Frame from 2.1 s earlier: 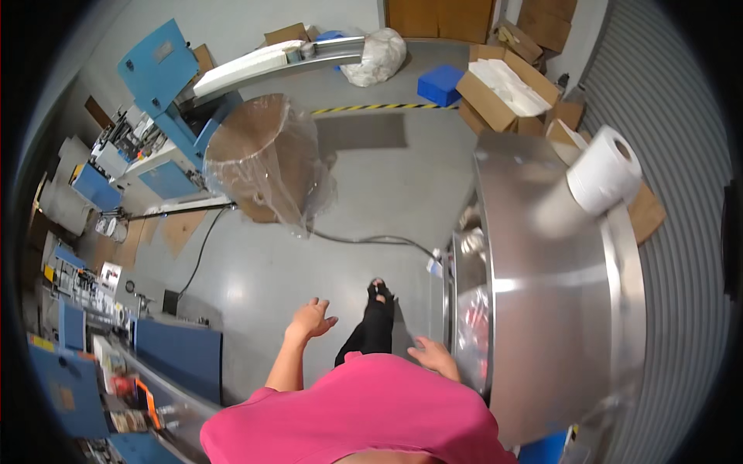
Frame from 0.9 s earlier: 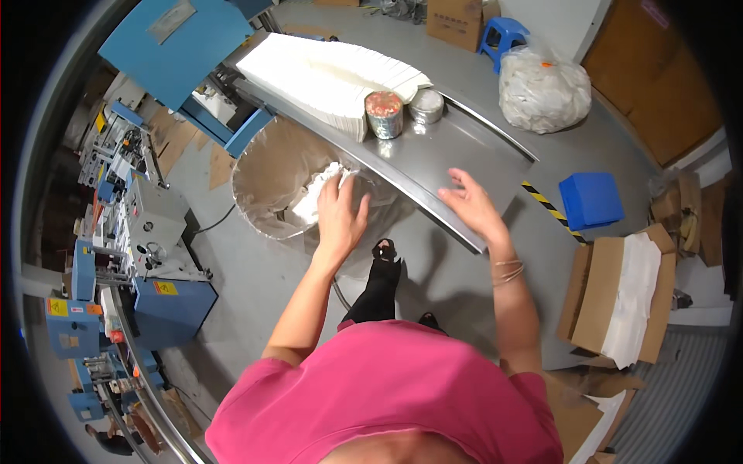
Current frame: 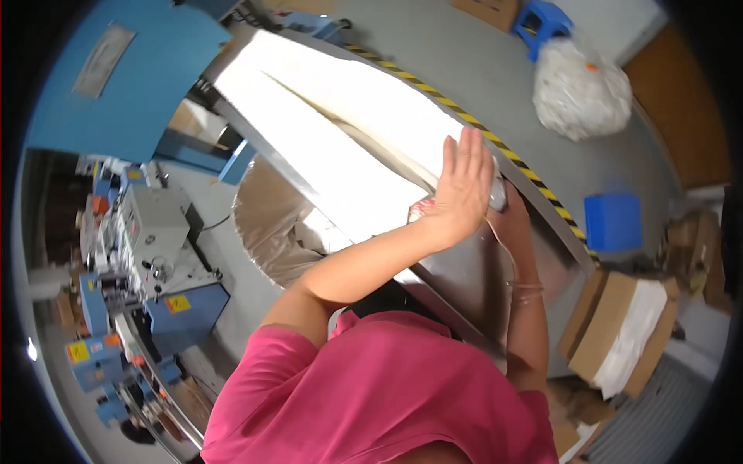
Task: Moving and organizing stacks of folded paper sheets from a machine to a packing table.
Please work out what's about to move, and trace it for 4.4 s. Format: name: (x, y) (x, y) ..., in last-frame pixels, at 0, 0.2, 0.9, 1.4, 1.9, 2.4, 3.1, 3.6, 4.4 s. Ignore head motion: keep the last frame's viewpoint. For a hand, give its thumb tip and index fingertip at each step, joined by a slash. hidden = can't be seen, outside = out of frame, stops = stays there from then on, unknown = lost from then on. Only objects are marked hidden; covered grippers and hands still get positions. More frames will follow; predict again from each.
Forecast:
long stack of white folded paper sheets: (395, 107) (385, 110) (399, 117) (411, 120) (415, 132) (416, 138) (396, 124) (400, 124) (403, 123)
silver-gray can: (497, 193) (479, 212) (479, 255) stops
can with red floral lid: (423, 211) (423, 211) (440, 235) (448, 232) stops
left hand: (483, 195)/(484, 146) (459, 173)/(454, 125) (445, 246)/(449, 211) (376, 136)/(366, 96) (369, 121)/(363, 91) (376, 81)/(379, 79) (269, 58)/(272, 56) (303, 74)/(305, 76) (325, 85)/(326, 77)
right hand: (477, 200)/(493, 179) (474, 227)/(489, 195) (501, 166)/(481, 169) (471, 161)/(473, 155) (463, 172)/(475, 171) (483, 158)/(482, 175) (487, 148)/(458, 149) (466, 155)/(458, 154) (468, 154)/(460, 158)

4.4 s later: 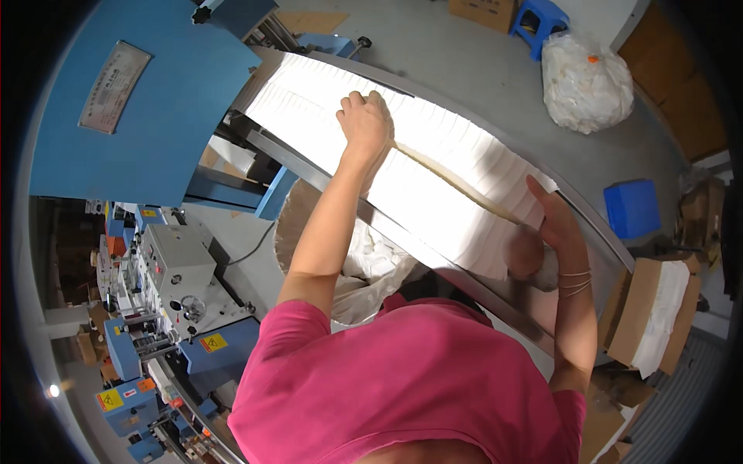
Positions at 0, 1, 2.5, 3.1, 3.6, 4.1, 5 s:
long stack of white folded paper sheets: (459, 147) (462, 151) (471, 153) (474, 154) (467, 156) (479, 163) (532, 198)
left hand: (379, 112)/(377, 102) (378, 109)/(382, 105) (390, 121)/(384, 111) (387, 112)/(386, 111) (383, 96)/(371, 96) (401, 99)/(380, 101) (502, 164)/(458, 148)
right hand: (533, 178)/(519, 180) (537, 181)/(519, 185) (527, 214)/(524, 182) (532, 200)/(530, 179) (531, 179)/(517, 177) (533, 176)/(515, 174) (579, 239)/(574, 226)

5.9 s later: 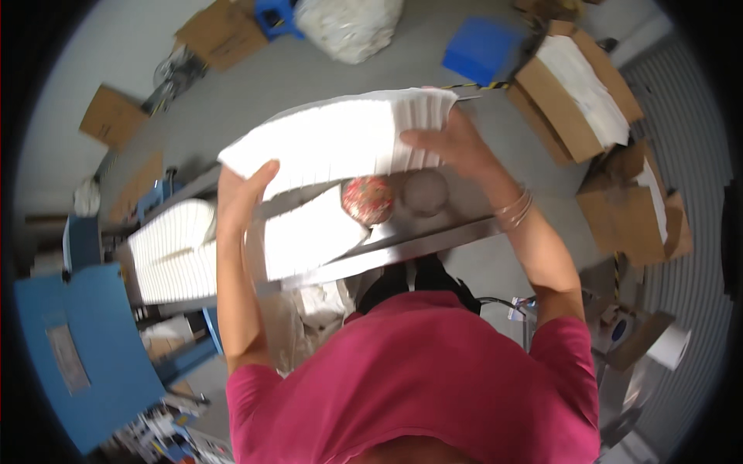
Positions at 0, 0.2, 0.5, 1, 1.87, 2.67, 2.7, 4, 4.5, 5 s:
long stack of white folded paper sheets: (342, 139) (400, 119) (533, 162) (626, 388) (605, 373) (612, 362) (614, 360) (602, 373) (618, 380) (617, 382)
silver-gray can: (424, 194) (424, 194) (424, 194) hidden hidden (420, 182) (418, 179) hidden hidden hidden
left hand: (275, 164)/(257, 146) (304, 150)/(279, 123) (430, 122)/(427, 90) (638, 364)/(649, 343) (616, 353)/(614, 342) (418, 155)/(377, 156) (420, 159)/(382, 155) (404, 88)/(385, 72) (626, 356)/(630, 347) (622, 356)/(624, 352)
right hand: (406, 135)/(405, 102) (469, 162)/(501, 102) (560, 240)/(610, 208) (608, 419)/(615, 418) (603, 414)/(595, 410) (609, 407)/(616, 403) (613, 398)/(620, 394) (609, 414)/(603, 415) (612, 408)/(606, 402) (612, 406)/(609, 400)

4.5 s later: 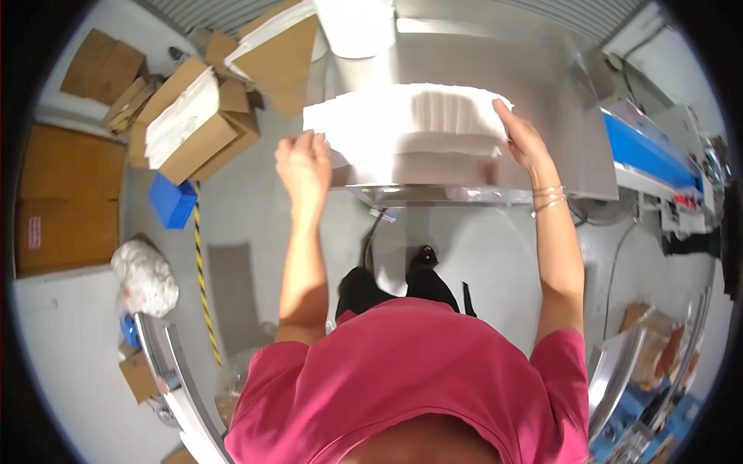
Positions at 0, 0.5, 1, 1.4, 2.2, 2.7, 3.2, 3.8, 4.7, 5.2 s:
long stack of white folded paper sheets: (406, 119) (415, 107) (463, 84) (515, 71) (516, 49) (509, 46) (547, 74) (507, 37) (597, 71) (561, 73)
left hand: (316, 141)/(306, 132) (329, 141)/(322, 139) (384, 104)/(371, 102) (406, 60)/(402, 65) (433, 43)/(397, 48) (410, 36)/(399, 53) (462, 58)/(430, 61) (407, 28)/(386, 40) (490, 51)/(469, 57) (492, 35)/(483, 38)
right hand: (498, 105)/(494, 113) (479, 117)/(481, 114) (514, 122)/(516, 117) (543, 117)/(541, 112) (530, 96)/(535, 91) (532, 89)/(532, 84) (552, 111)/(551, 102) (526, 95)/(525, 72) (576, 80)/(591, 79) (594, 136)/(607, 128)

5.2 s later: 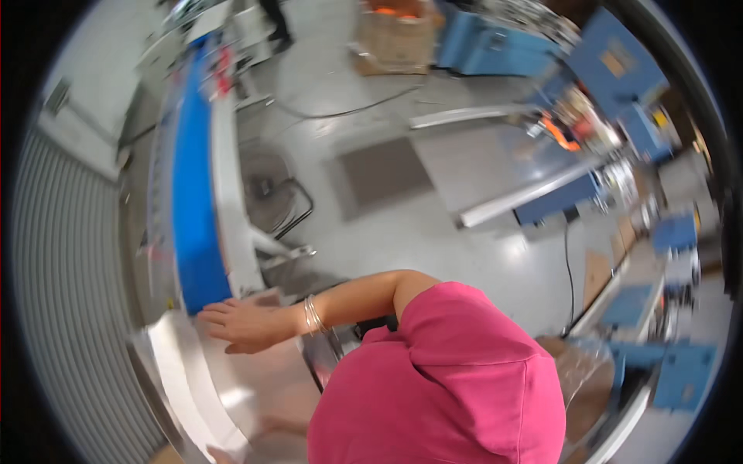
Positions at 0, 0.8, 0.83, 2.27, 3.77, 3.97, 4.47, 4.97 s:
long stack of white folded paper sheets: (189, 389) hidden hidden (601, 359) (197, 440) (192, 439) (183, 419) (242, 450)
red canister: hidden (618, 148) (618, 148) (549, 178) outside stops
left hand: (191, 427)/(193, 422) (170, 364)/(159, 364) (180, 364)/(168, 364) (596, 195)/(599, 182) outside/(245, 461) (219, 457)/(231, 451) (204, 426)/(209, 425) (272, 439)/(281, 440)
right hand: (232, 351)/(211, 331) (521, 204)/(522, 191) (539, 194)/(541, 184) (623, 154)/(626, 145) (159, 300)/(176, 282) (168, 314)/(187, 292) (176, 346)/(172, 329) (236, 331)/(219, 323)

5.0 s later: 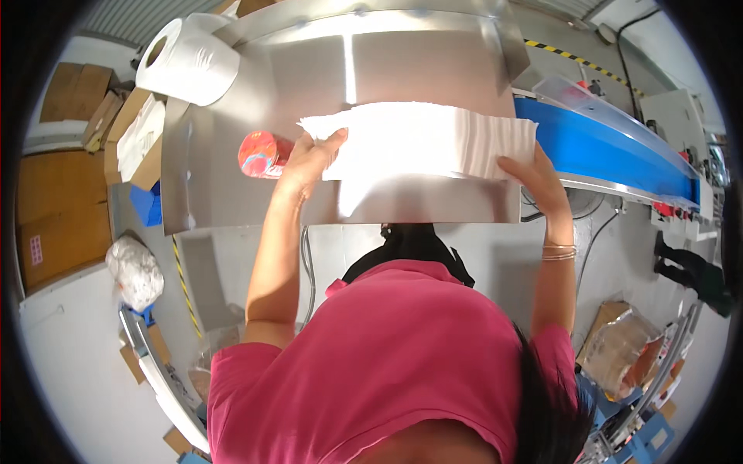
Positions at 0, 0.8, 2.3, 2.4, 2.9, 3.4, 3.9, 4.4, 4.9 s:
long stack of white folded paper sheets: (424, 142) (376, 164) (479, 135) (482, 133) (487, 135) (476, 134) (465, 132) (462, 126) (460, 123)
small bundle of white folded sheets: hidden hidden hidden hidden (485, 161) (496, 173) (491, 126) (515, 123) (511, 112)
left hand: (345, 130)/(328, 132) (298, 127)/(288, 132) (474, 183)/(472, 170) (481, 176)/(479, 157) (499, 165)/(488, 145) (453, 161)/(464, 129) (448, 158)/(444, 125) (447, 161)/(446, 129) (450, 161)/(450, 133)
right hand: (505, 157)/(507, 132) (497, 140)/(497, 125) (484, 127)/(472, 127) (485, 126)/(470, 125) (490, 141)/(474, 129) (508, 166)/(507, 161) (499, 147)/(505, 117) (530, 143)/(527, 133) (519, 125)/(523, 109)

